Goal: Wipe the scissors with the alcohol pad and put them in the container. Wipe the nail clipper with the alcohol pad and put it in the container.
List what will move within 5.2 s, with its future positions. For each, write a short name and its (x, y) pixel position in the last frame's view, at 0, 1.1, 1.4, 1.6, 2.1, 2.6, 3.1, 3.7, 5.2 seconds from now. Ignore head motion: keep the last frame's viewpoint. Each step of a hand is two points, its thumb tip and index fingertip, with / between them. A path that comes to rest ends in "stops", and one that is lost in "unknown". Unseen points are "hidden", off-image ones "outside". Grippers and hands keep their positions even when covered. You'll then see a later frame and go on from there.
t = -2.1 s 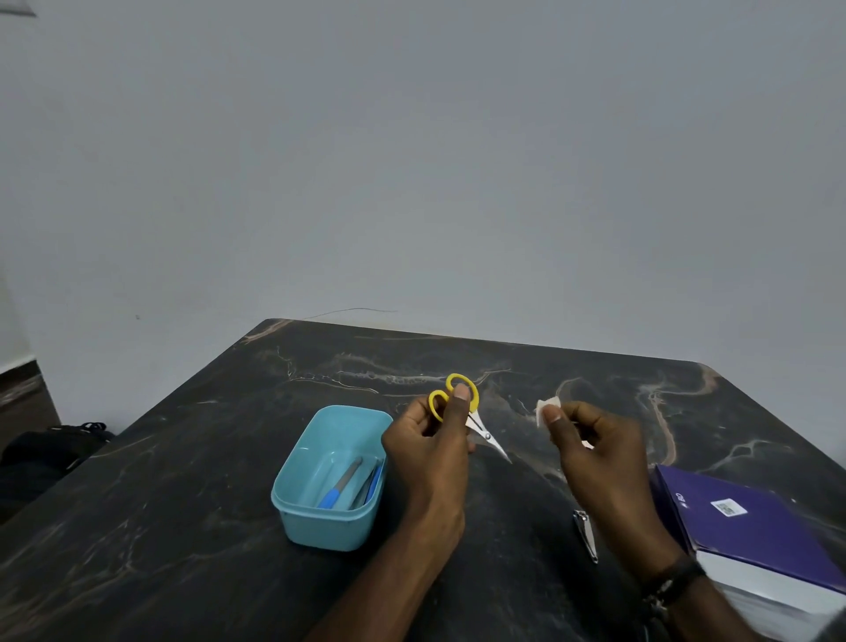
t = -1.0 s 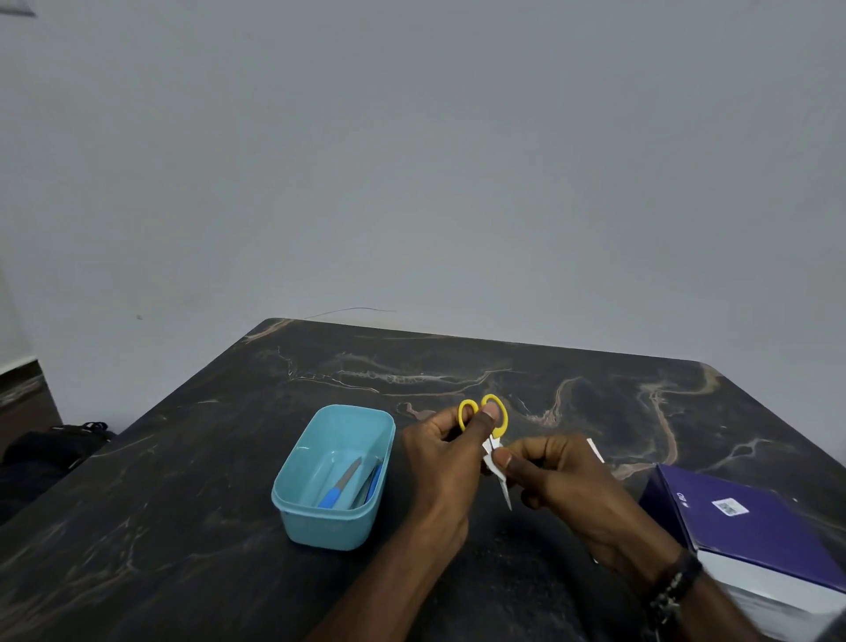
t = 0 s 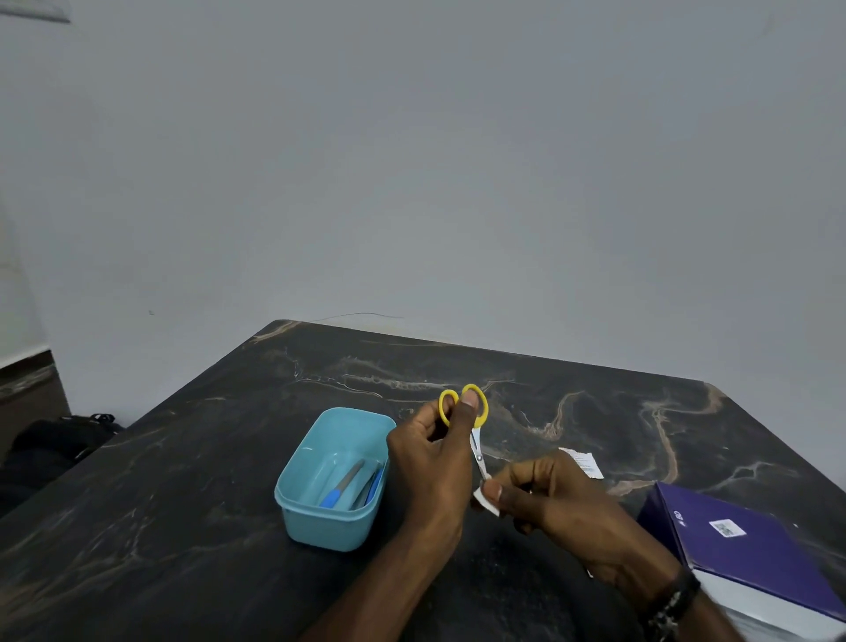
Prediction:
yellow-handled scissors: (471, 430) (345, 428) (358, 444) (360, 471) (337, 478) stops
white alcohol pad: (485, 500) (517, 444) (555, 420) (576, 408) (613, 395) (612, 395) (563, 412) (517, 454) (532, 438)
metal nail clipper: (588, 572) (588, 572) (588, 572) (588, 572) (588, 572) (587, 536) (502, 475) (498, 449) (511, 461)
left hand: (473, 390)/(473, 426) (358, 421)/(350, 419) (359, 444)/(351, 421) (363, 439)/(355, 424) (575, 538)/(552, 509) (590, 538)/(578, 529) (516, 464)/(503, 457) (496, 418)/(495, 447) (518, 460)/(529, 437)
right hand: (478, 482)/(479, 506) (520, 429)/(521, 469) (557, 407)/(551, 437) (583, 398)/(564, 415) (624, 387)/(604, 381) (620, 390)/(605, 380) (568, 407)/(560, 399) (517, 445)/(503, 459) (534, 439)/(528, 437)

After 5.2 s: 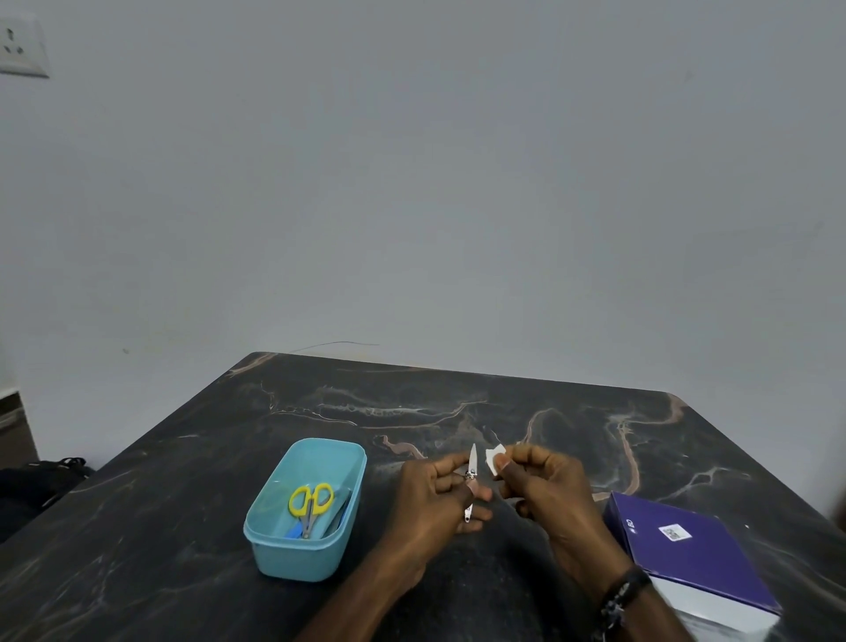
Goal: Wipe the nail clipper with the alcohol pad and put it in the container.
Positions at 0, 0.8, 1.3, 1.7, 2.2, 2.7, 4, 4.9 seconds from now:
white alcohol pad: (494, 458) (487, 467) (484, 470) (484, 472) (486, 472) (494, 475) (484, 464) (484, 462)
metal nail clipper: (471, 482) (478, 482) (479, 494) (480, 494) (481, 493) (489, 492) (481, 499) (477, 498)
left hand: (480, 481)/(489, 458) (487, 487)/(490, 442) (487, 489)/(503, 446) (488, 492)/(498, 442) (492, 490)/(492, 437) (496, 496)/(518, 464) (488, 490)/(488, 462) (486, 491)/(487, 494)
right hand: (497, 459)/(491, 458) (493, 469)/(477, 472) (490, 457)/(483, 488) (490, 463)/(476, 472) (483, 478)/(473, 487) (492, 461)/(493, 457) (480, 466)/(498, 442) (479, 469)/(495, 440)

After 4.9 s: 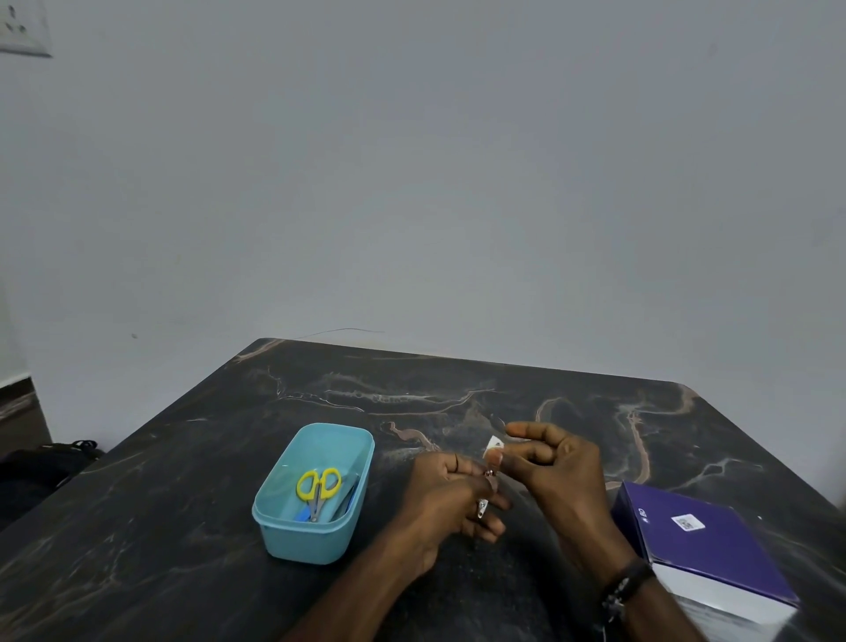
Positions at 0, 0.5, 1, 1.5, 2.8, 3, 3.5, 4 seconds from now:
metal nail clipper: (486, 484) (486, 484) (484, 486) (483, 485) (470, 434) (472, 429) (458, 432) (486, 446)
left hand: (495, 478)/(496, 481) (496, 480)/(493, 477) (494, 482)/(493, 476) (493, 480)/(493, 474) (486, 441)/(489, 441) (482, 434)/(488, 435) (461, 428)/(474, 431) (482, 445)/(499, 435)
right hand: (489, 456)/(505, 427) (487, 461)/(501, 434) (485, 469)/(498, 443) (483, 465)/(497, 443) (500, 454)/(504, 437) (487, 467)/(491, 444) (498, 453)/(497, 442) (505, 445)/(503, 433)

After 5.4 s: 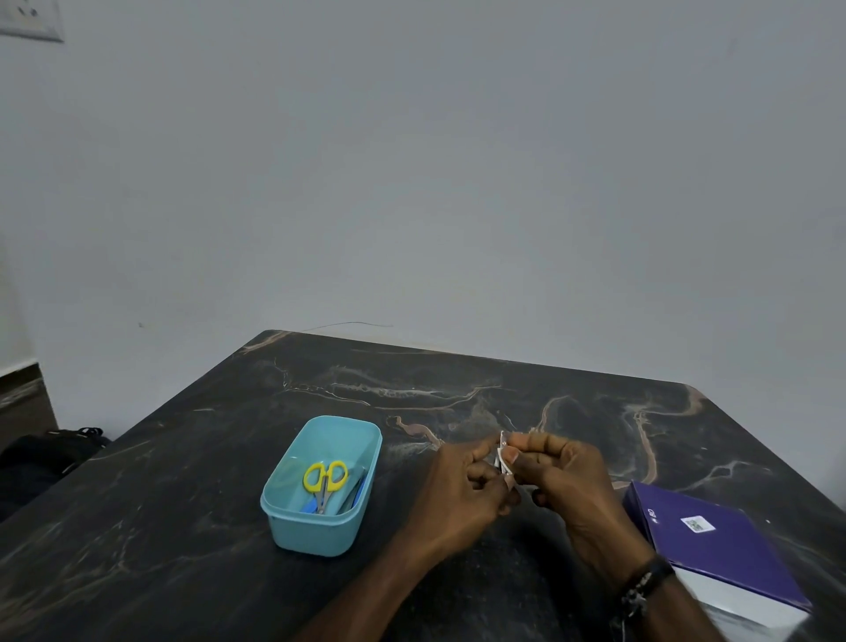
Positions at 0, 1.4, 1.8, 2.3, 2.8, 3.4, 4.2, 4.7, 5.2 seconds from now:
white alcohol pad: (505, 458) (510, 453) (508, 456) (510, 454) (519, 442) (511, 451) (489, 463) (491, 459) (506, 447)
metal nail clipper: (501, 462) (510, 487) (510, 489) (510, 486) (511, 472) (490, 444) (483, 450) (485, 450) (478, 456)
left hand: (514, 471)/(534, 444) (518, 491)/(523, 433) (516, 494)/(533, 444) (516, 493)/(534, 439) (510, 489)/(513, 433) (477, 428)/(479, 421) (483, 440)/(488, 444) (485, 445)/(488, 444) (482, 453)/(479, 432)
right hand: (504, 453)/(504, 444) (509, 453)/(513, 438) (506, 456)/(513, 439) (508, 449)/(515, 435) (517, 447)/(522, 434) (508, 455)/(507, 440) (486, 465)/(495, 444) (490, 467)/(502, 444) (505, 448)/(516, 436)

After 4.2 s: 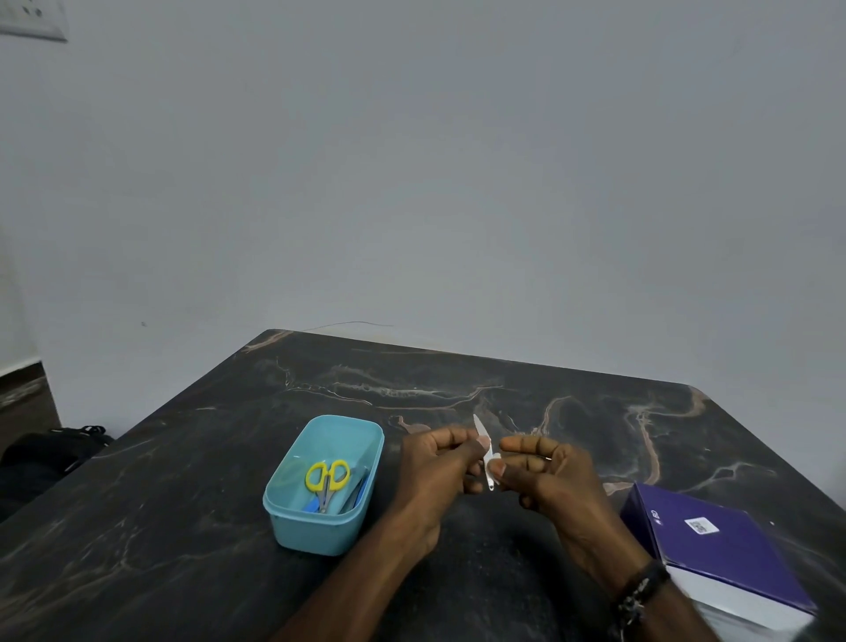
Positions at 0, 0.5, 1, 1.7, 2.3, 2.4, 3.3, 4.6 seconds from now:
white alcohol pad: (492, 463) (494, 459) (509, 447) (509, 449) (508, 451) (501, 461) (510, 458) (495, 460)
metal nail clipper: (485, 450) (487, 450) (481, 456) (491, 467) (489, 459) (482, 454) (486, 480) (469, 451)
left hand: (485, 440)/(491, 444) (488, 445)/(490, 444) (484, 454)/(481, 432) (485, 453)/(497, 439) (500, 458)/(485, 429) (493, 453)/(479, 428) (485, 474)/(491, 464) (471, 444)/(467, 429)
right hand: (488, 465)/(497, 444) (492, 467)/(504, 444) (507, 449)/(518, 436) (511, 446)/(518, 435) (508, 451)/(513, 440) (501, 458)/(503, 449) (516, 467)/(508, 447) (496, 460)/(497, 444)

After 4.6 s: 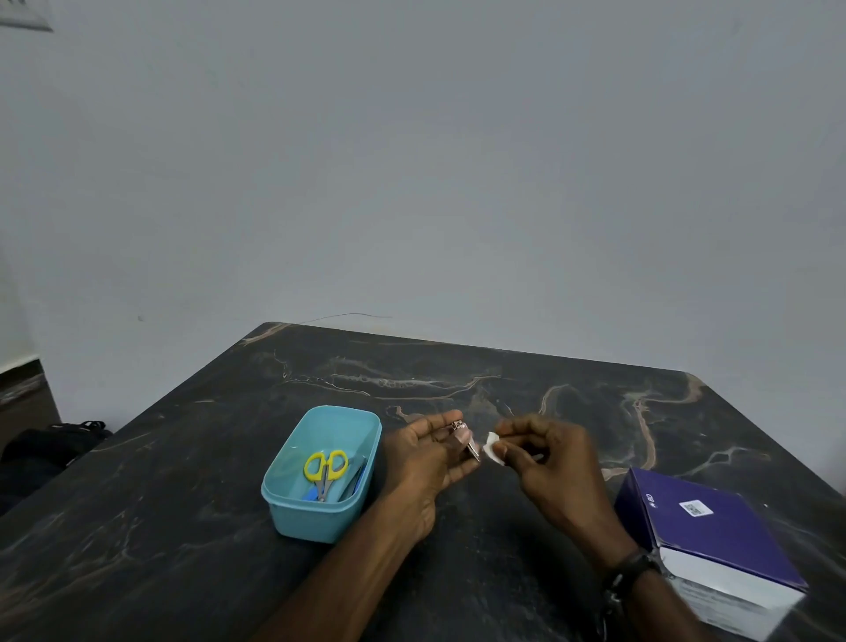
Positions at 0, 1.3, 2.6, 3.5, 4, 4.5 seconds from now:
white alcohol pad: (492, 447) (494, 446) (485, 467) (501, 435) (507, 438) (501, 434)
metal nail clipper: (467, 439) (492, 459) (490, 460) (501, 433) (501, 451) (499, 448)
left hand: (468, 432)/(464, 417) (491, 433)/(500, 436) (495, 434)/(500, 438) (500, 449)/(496, 436) (496, 456)/(504, 446) (500, 457)/(501, 458)
right hand: (493, 448)/(494, 432) (491, 450)/(490, 432) (478, 478)/(476, 448) (506, 434)/(507, 424) (514, 436)/(513, 425) (510, 433)/(513, 427)

